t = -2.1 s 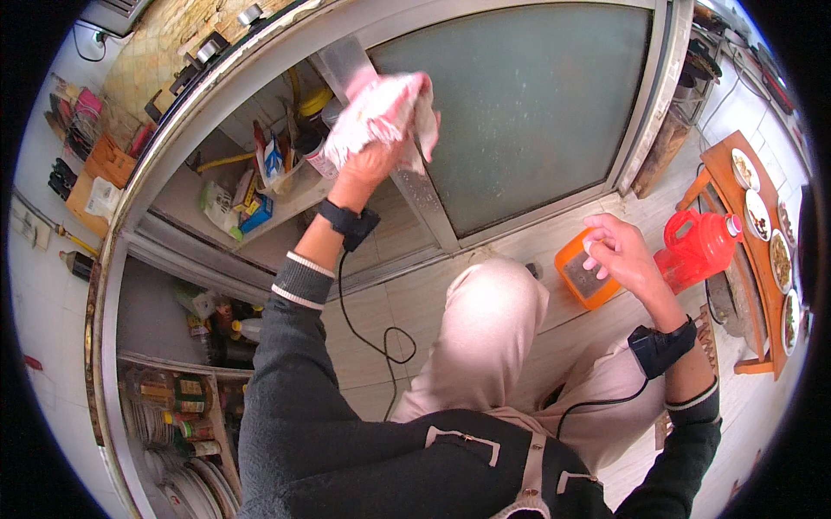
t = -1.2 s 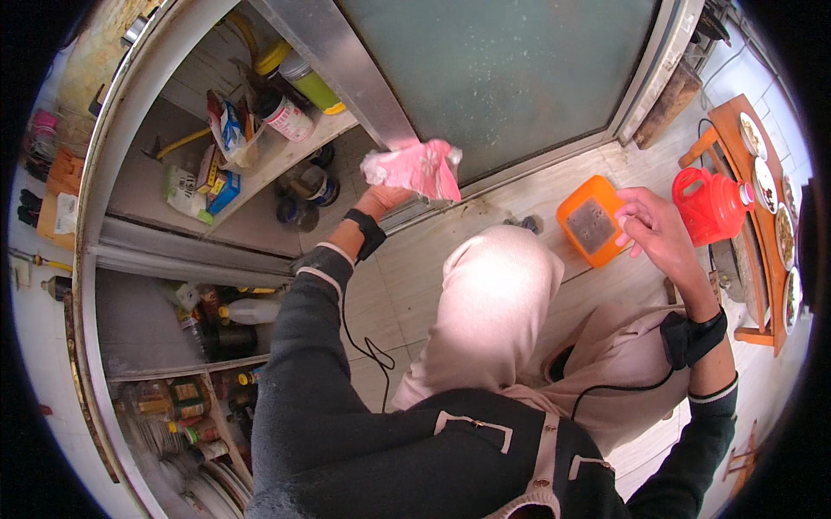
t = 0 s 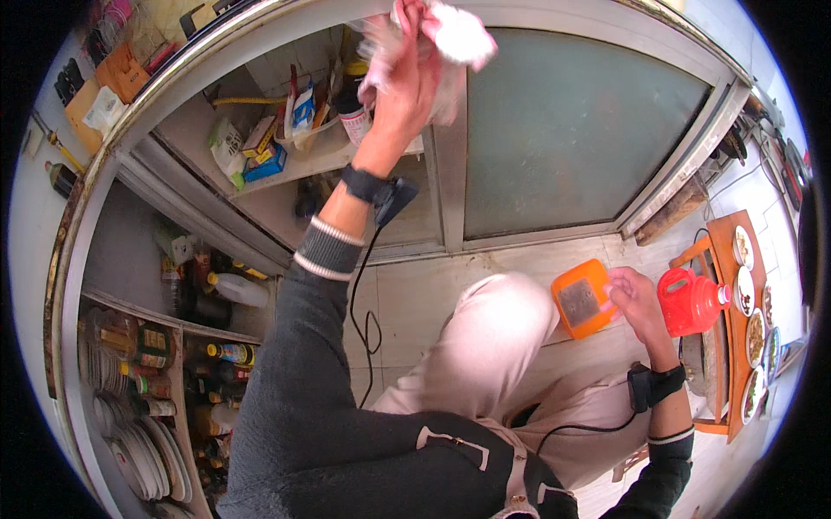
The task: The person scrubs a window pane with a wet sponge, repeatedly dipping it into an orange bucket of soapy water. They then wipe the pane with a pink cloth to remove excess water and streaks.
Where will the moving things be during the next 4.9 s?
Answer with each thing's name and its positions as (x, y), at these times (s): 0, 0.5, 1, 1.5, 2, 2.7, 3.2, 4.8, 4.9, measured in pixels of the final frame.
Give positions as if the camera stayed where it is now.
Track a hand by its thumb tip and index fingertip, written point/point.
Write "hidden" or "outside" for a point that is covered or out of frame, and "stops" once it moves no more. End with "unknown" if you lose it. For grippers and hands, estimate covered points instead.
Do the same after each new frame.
pink and white cloth: (426, 45) (437, 152) (431, 208) (508, 66) (519, 158) (535, 176) (595, 175) (565, 52) (575, 52)
left hand: (438, 65)/(417, 16) (460, 162)/(436, 132) (439, 212)/(422, 180) (533, 100)/(548, 66) (513, 176)/(521, 165) (533, 184)/(547, 174) (597, 197)/(613, 180) (550, 67)/(545, 64) (560, 68)/(557, 65)
right hand: (610, 290)/(607, 275) (613, 289)/(610, 273) (606, 292)/(605, 276) (601, 299)/(600, 279) (591, 310)/(590, 290) (590, 320)/(592, 298) (586, 323)/(589, 300) (571, 327)/(573, 310) (571, 326)/(573, 309)

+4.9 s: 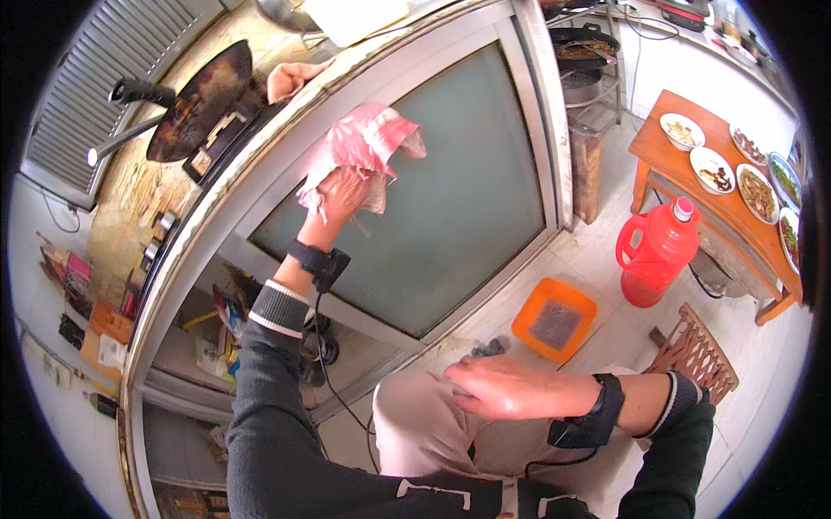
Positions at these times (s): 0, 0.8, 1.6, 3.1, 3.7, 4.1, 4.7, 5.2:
pink and white cloth: (362, 149) (486, 68) (525, 123) (518, 161) (518, 128) (498, 176) (473, 228) (457, 236)
left hand: (360, 175)/(357, 173) (495, 86)/(498, 68) (541, 132)/(551, 123) (514, 189)/(510, 188) (513, 148)/(513, 142) (494, 181)/(501, 165) (480, 233)/(490, 215) (443, 257)/(449, 235)
right hand: (460, 400)/(461, 382) (488, 364)/(489, 344) (500, 370)/(504, 345) (512, 363)/(515, 343) (508, 364)/(510, 346) (503, 357)/(511, 340) (498, 367)/(506, 349) (494, 378)/(503, 360)

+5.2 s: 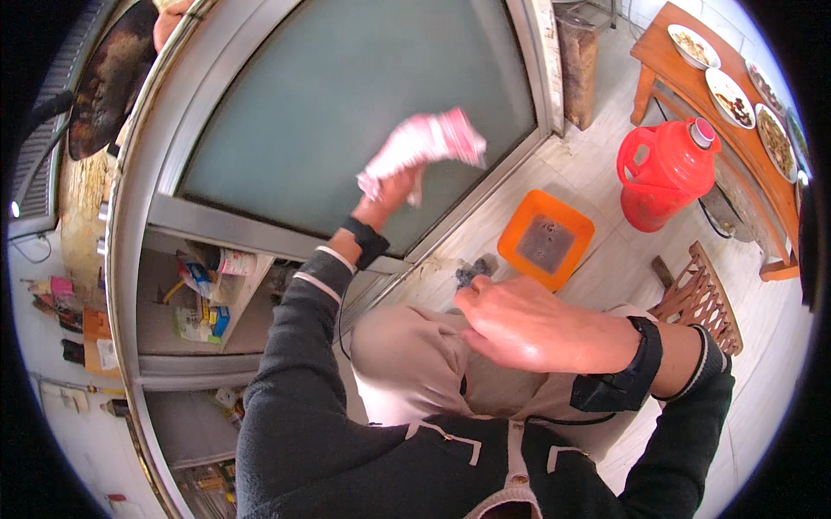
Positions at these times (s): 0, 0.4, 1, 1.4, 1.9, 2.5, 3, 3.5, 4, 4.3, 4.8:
pink and white cloth: (426, 145) (294, 93) (316, 180) (298, 233) (394, 253) (410, 227) (441, 184) (400, 157) (344, 103) (406, 213) (408, 137)
left hand: (411, 171)/(416, 146) (314, 134)/(309, 108) (315, 196)/(313, 186) (317, 229)/(311, 203) (384, 270)/(391, 254) (405, 241)/(417, 223) (426, 202)/(432, 178) (387, 195)/(391, 178) (358, 142)/(351, 114) (426, 206)/(426, 184) (400, 160)/(402, 139)
right hand: (469, 335)/(480, 311) (466, 334)/(473, 310) (472, 326)/(481, 303) (474, 331)/(483, 310) (489, 333)/(499, 313) (485, 327)/(496, 313) (484, 336)/(496, 316) (483, 341)/(497, 323) (477, 341)/(490, 320) (485, 342)/(499, 322) (481, 345)/(491, 332)

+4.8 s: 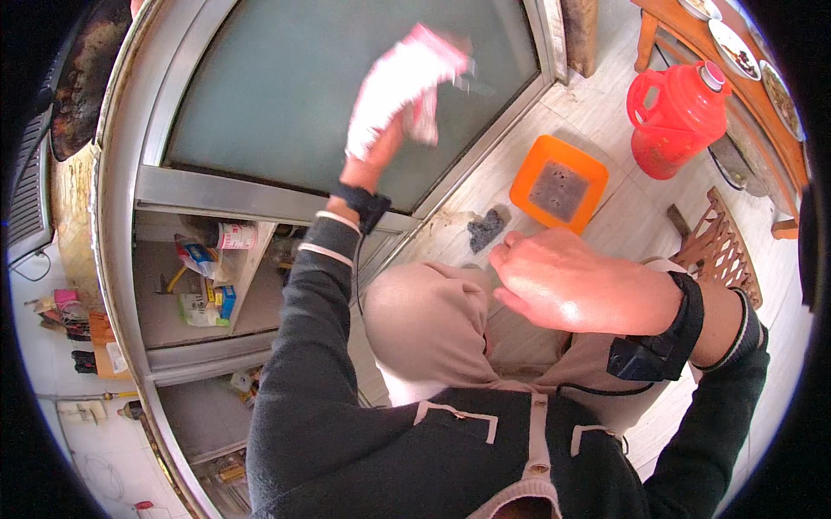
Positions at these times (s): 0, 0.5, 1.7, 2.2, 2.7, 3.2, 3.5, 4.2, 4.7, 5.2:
pink and white cloth: (408, 84) (373, 76) (448, 176) (475, 166) (527, 139) (543, 160) (528, 163) (526, 161) (516, 166) (517, 166)
gray steel wool scrubber: (484, 230) (484, 230) (484, 230) (484, 230) (484, 230) (496, 220) (477, 194) (400, 113) (405, 120) (400, 103)
left hand: (401, 108)/(401, 87) (388, 122)/(388, 87) (417, 168)/(433, 153) (448, 115)/(459, 101) (448, 216)/(453, 207) (497, 239)/(505, 222) (476, 208)/(482, 196) (416, 132)/(406, 109) (416, 139)/(412, 121) (419, 128)/(419, 121)
right hand: (509, 293)/(519, 277) (506, 294)/(516, 281) (502, 182)/(488, 158) (452, 151)/(436, 120) (526, 105)/(528, 107) (549, 130)/(550, 131) (535, 134)/(534, 132) (532, 133)/(533, 131) (523, 138)/(522, 137) (523, 140)/(526, 144)

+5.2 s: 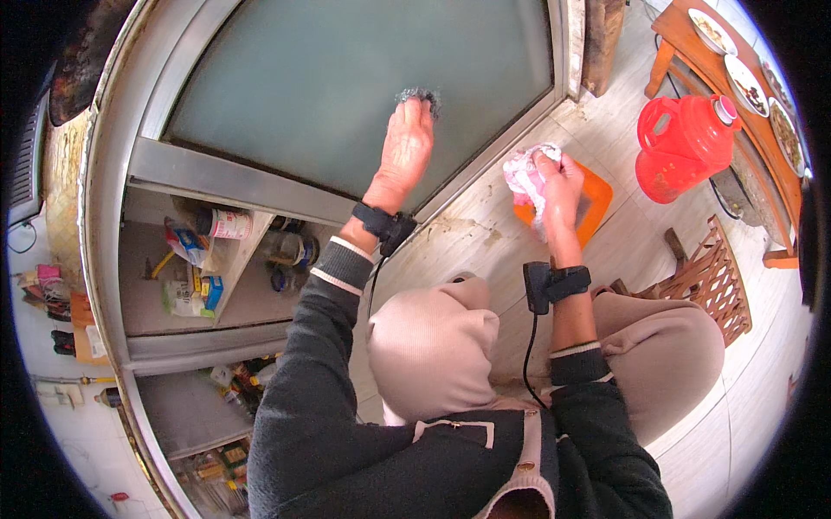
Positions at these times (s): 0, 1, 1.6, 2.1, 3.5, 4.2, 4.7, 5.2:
pink and white cloth: (528, 179) (521, 174) (422, 103) (441, 135) (476, 150) (534, 83) (546, 98) (493, 147)
gray steel wool scrubber: (417, 103) (434, 129) hidden hidden hidden (499, 255) stops
left hand: (432, 130)/(433, 123) (437, 147)/(439, 136) (414, 232)/(410, 210) (314, 238)/(298, 219) (262, 166)/(231, 155) (260, 170)/(230, 158) (261, 168)/(232, 155) (262, 163)/(234, 150)
right hand: (537, 153)/(539, 158) (529, 154)/(531, 148) (427, 95)/(437, 64) (430, 139)/(432, 122) (487, 138)/(499, 125) (537, 76)/(550, 64) (536, 98)/(547, 92) (480, 148)/(489, 140)

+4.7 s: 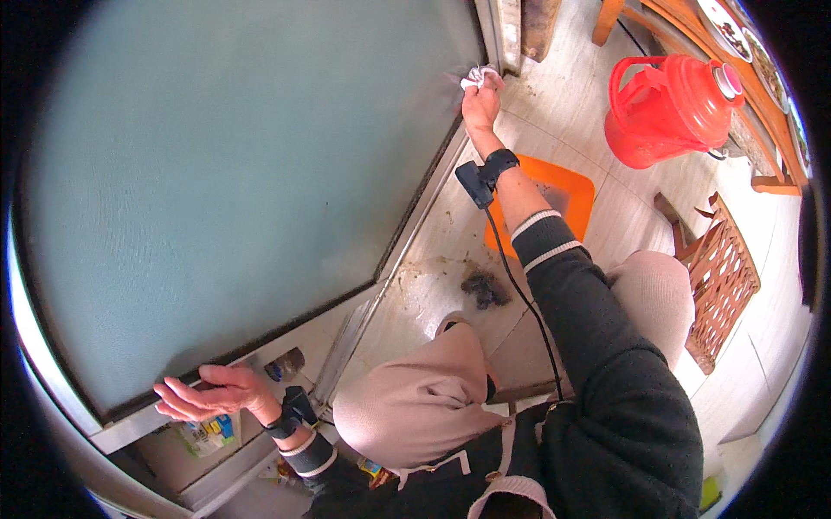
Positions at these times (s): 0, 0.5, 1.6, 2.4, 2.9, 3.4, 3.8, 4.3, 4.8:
pink and white cloth: (480, 82) (436, 166) (346, 297) (371, 215) (371, 184) (242, 311) (339, 296) (364, 275) (409, 209)
left hand: (199, 371)/(165, 379) (196, 364)/(162, 372) (199, 352)/(167, 341) (200, 353)/(169, 343) (199, 352)/(169, 344) (215, 372)/(178, 362) (211, 367)/(173, 359) (201, 362)/(171, 359) (206, 372)/(170, 375)
right hand: (468, 86)/(480, 73) (423, 172)/(429, 159) (339, 286)/(338, 282) (367, 197)/(369, 184) (372, 166)/(380, 147) (256, 337)/(247, 337) (324, 308)/(320, 302) (367, 290)/(356, 283) (411, 199)/(415, 186)

